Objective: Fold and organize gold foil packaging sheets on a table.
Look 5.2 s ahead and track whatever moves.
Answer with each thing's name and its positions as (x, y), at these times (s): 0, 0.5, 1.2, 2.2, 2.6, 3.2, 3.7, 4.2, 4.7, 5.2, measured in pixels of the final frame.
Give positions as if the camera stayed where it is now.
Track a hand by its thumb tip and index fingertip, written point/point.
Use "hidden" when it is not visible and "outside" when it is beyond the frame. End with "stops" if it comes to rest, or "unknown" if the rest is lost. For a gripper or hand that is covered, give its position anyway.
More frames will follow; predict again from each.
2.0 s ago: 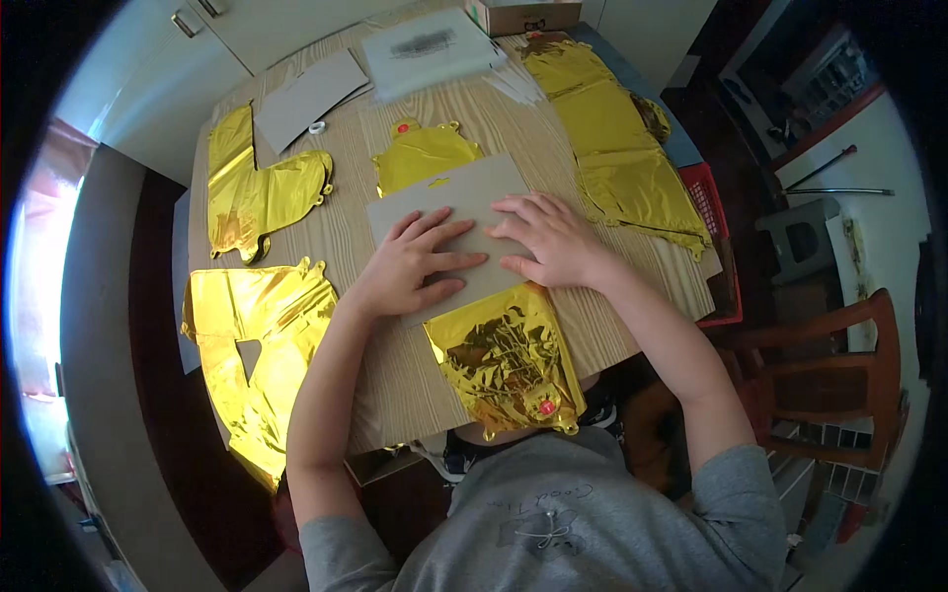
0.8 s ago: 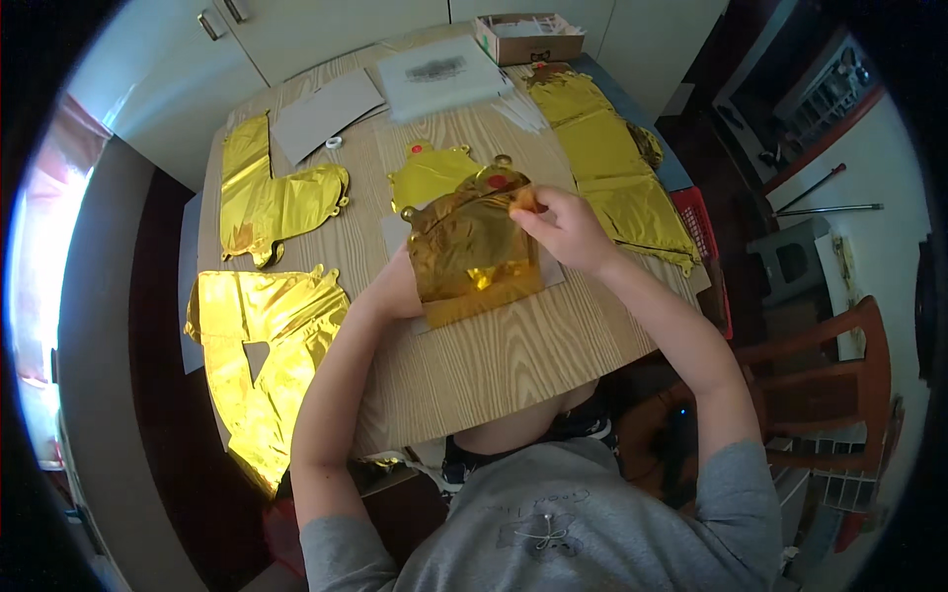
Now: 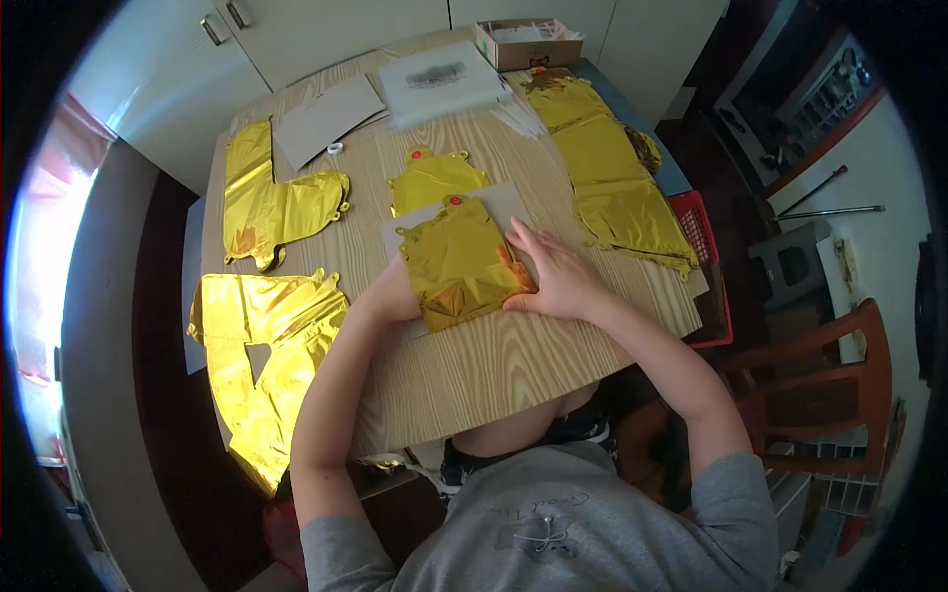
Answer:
folded gold foil balloon: (459, 255) (457, 252) (458, 247) (461, 304) stops
FALL printed card with grey back: (504, 204) (509, 206) (512, 208) (513, 269) (504, 266) (536, 323) (537, 333) (507, 272) stops
left hand: (462, 285)/(471, 246) (455, 289)/(468, 251) (513, 371)/(490, 311) (545, 432)/(510, 361) (544, 423)/(510, 350) (545, 423)/(510, 349) (542, 423)/(519, 350) (534, 423)/(490, 346) (487, 413)/(421, 353) (535, 442)/(504, 374)
right hand: (505, 309)/(517, 214) (503, 300)/(518, 215) (504, 301)/(520, 219) (520, 355)/(519, 287) (516, 347)/(515, 276) (502, 281)/(507, 225) (498, 285)/(503, 232) (526, 369)/(530, 287) (536, 346)/(533, 286) (539, 344)/(532, 290)

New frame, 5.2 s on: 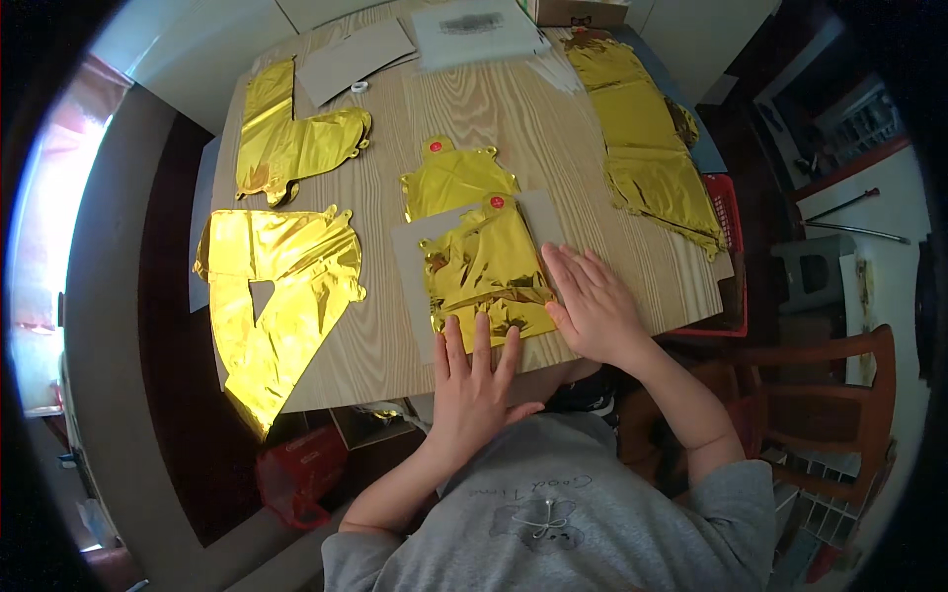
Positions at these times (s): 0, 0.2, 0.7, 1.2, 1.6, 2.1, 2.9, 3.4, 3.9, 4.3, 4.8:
folded gold foil balloon: (477, 252) (477, 253) (478, 254) (483, 252) (483, 251) (477, 249) (465, 246) (468, 244) (472, 233) (473, 240) (471, 252)
FALL printed card with grey back: (536, 222) (535, 220) (562, 286) (564, 254) (585, 141) (590, 159) (590, 159) (590, 159) (590, 159) (590, 159) (587, 172)
left hand: (537, 407)/(514, 330) (536, 409)/(522, 330) (535, 408)/(521, 329) (535, 406)/(521, 328) (531, 401)/(520, 327) (525, 400)/(522, 329) (521, 400)/(524, 332) (504, 389)/(473, 316) stops
right hand: (553, 303)/(552, 246) (552, 306)/(552, 248) (519, 232)/(535, 179) (523, 184)/(525, 180) (648, 99)/(642, 93) (582, 195)/(580, 169) (489, 302)/(490, 237) (486, 304)/(489, 234) (431, 310)/(418, 271) (413, 263)/(410, 226) (566, 165)/(569, 100)

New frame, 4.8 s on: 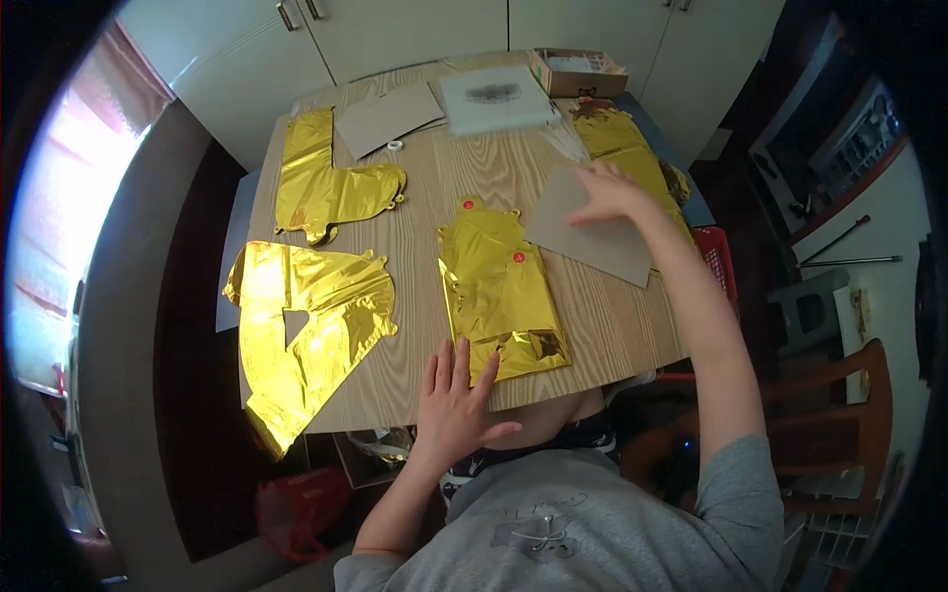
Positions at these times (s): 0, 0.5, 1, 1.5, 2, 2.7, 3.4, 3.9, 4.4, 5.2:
folded gold foil balloon: (498, 293) (507, 291) (502, 263) (504, 272) (504, 272) (495, 255) (491, 251) stops
FALL printed card with grey back: (592, 229) (600, 228) (552, 318) (522, 382) (523, 355) (523, 345) (525, 338) stops
left hand: (520, 426)/(493, 354) (518, 419)/(492, 353) (510, 413)/(485, 364) (401, 392)/(395, 357) (510, 397)/(509, 360) (530, 393)/(522, 343) (537, 392)/(523, 336) (537, 390)/(529, 335) stops
right hand: (575, 226)/(578, 167) (612, 214)/(620, 185) (593, 346)/(573, 316) (534, 444)/(522, 425) (541, 395)/(536, 372) (542, 291)/(537, 284) (534, 253)/(532, 241) (516, 239)/(518, 220) (520, 239)/(520, 235) (525, 269)/(520, 243)

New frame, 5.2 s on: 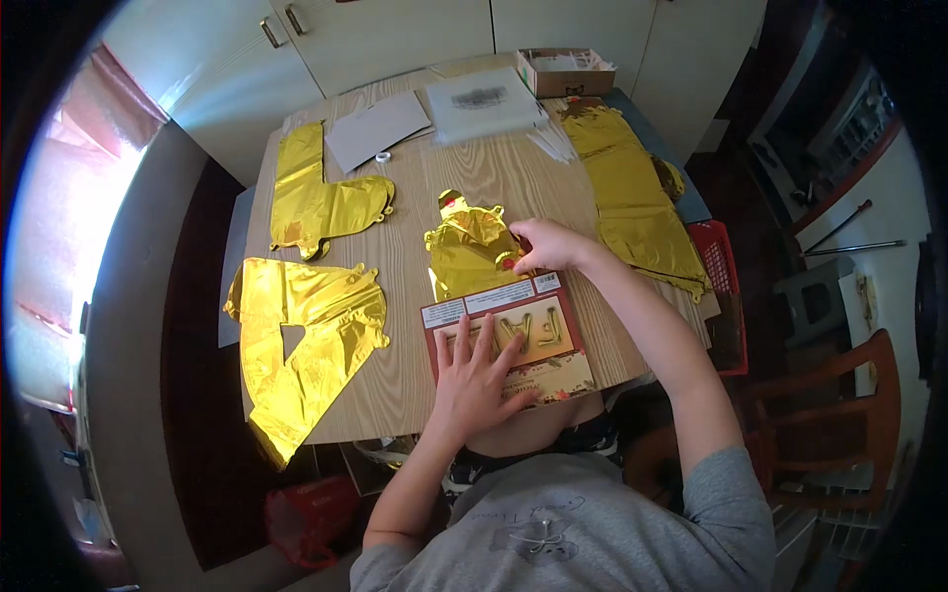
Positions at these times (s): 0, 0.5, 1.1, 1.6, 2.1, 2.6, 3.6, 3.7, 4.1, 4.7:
folded gold foil balloon: (474, 255) (477, 260) (482, 273) (478, 261) (478, 253) (474, 250) (473, 256) (474, 261) (488, 332) (489, 330)
FALL printed card with grey back: (508, 340) (508, 354) (502, 389) (502, 354) (502, 345) (503, 344) (503, 348) (509, 354) (535, 376) (539, 371)
left hand: (536, 392)/(519, 335) (537, 425)/(528, 360) (476, 446)/(484, 403) (530, 427)/(510, 369) (530, 388)/(509, 327) stops
right hand: (517, 274)/(510, 249) (516, 274)/(516, 248) (516, 274)/(514, 251) (518, 275)/(516, 251) (519, 274)/(516, 250) (510, 263)/(508, 254) (513, 284)/(515, 264) (510, 284)/(510, 268) (528, 316)/(511, 306) (525, 317)/(512, 309)

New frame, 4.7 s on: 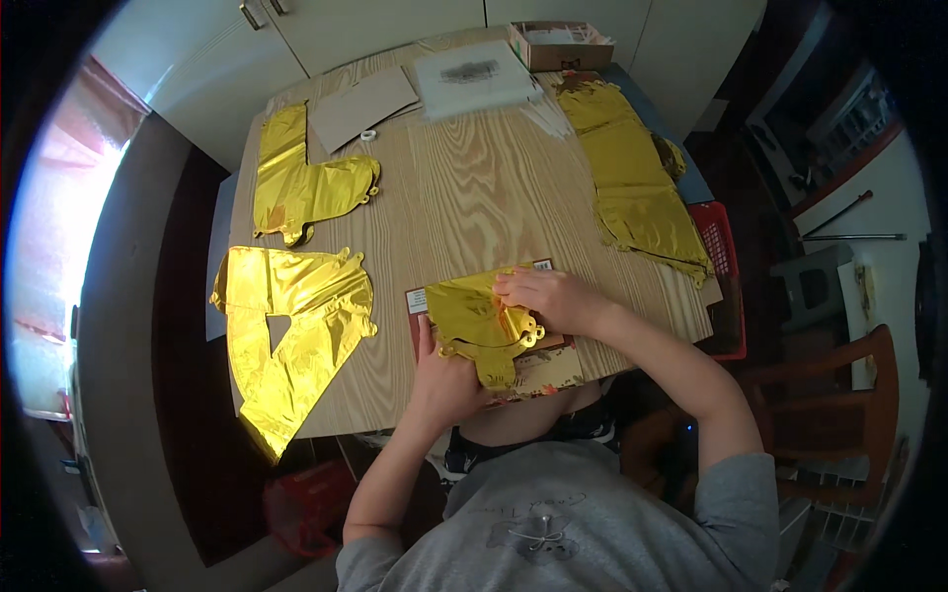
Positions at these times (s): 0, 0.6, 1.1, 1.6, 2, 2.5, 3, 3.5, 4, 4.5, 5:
folded gold foil balloon: (480, 318) (495, 319) (498, 328) (489, 318) (482, 319) (474, 320) (488, 336) (489, 337) (491, 335) (485, 331) (483, 333)
FALL printed card with grey back: (533, 364) (529, 367) (529, 367) (529, 367) (519, 372) (524, 368) (513, 364) (457, 377) stops
left hand: (494, 373)/(485, 333) (497, 323)/(470, 275) (504, 327)/(472, 274) unknown
right hand: (518, 302)/(505, 294) (522, 304)/(504, 294) (497, 301)/(490, 264) (501, 320)/(512, 264) (503, 324)/(517, 262) (497, 325)/(507, 256) (499, 324)/(507, 258) (503, 383)/(499, 323) (513, 369)/(506, 315) (495, 343)/(492, 316) (501, 363)/(494, 322)

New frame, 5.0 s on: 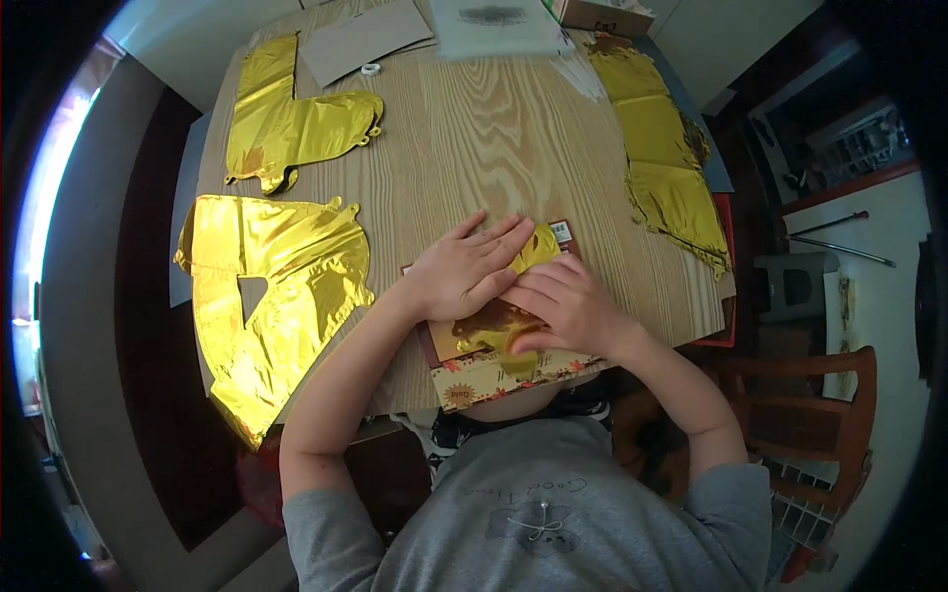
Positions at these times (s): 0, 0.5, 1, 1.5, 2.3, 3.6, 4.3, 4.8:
folded gold foil balloon: (498, 308) (497, 311) (496, 310) (497, 311) (488, 307) (515, 289) (524, 296) (517, 293)
FALL printed card with grey back: (489, 373) (489, 373) (489, 373) (489, 373) (489, 373) (489, 373) (534, 371) (536, 374)
left hand: (506, 277)/(526, 222) (505, 284)/(531, 229) (508, 283)/(529, 233) (506, 281)/(529, 232) (513, 272)/(527, 223) (517, 293)/(538, 242) (515, 303)/(534, 241) (499, 314)/(529, 275)
right hand: (516, 343)/(511, 296) (548, 330)/(516, 310) (536, 334)/(519, 336) (518, 350)/(511, 307) (499, 321)/(507, 300) (531, 342)/(522, 318) (547, 269)/(540, 231) (541, 298)/(538, 233)

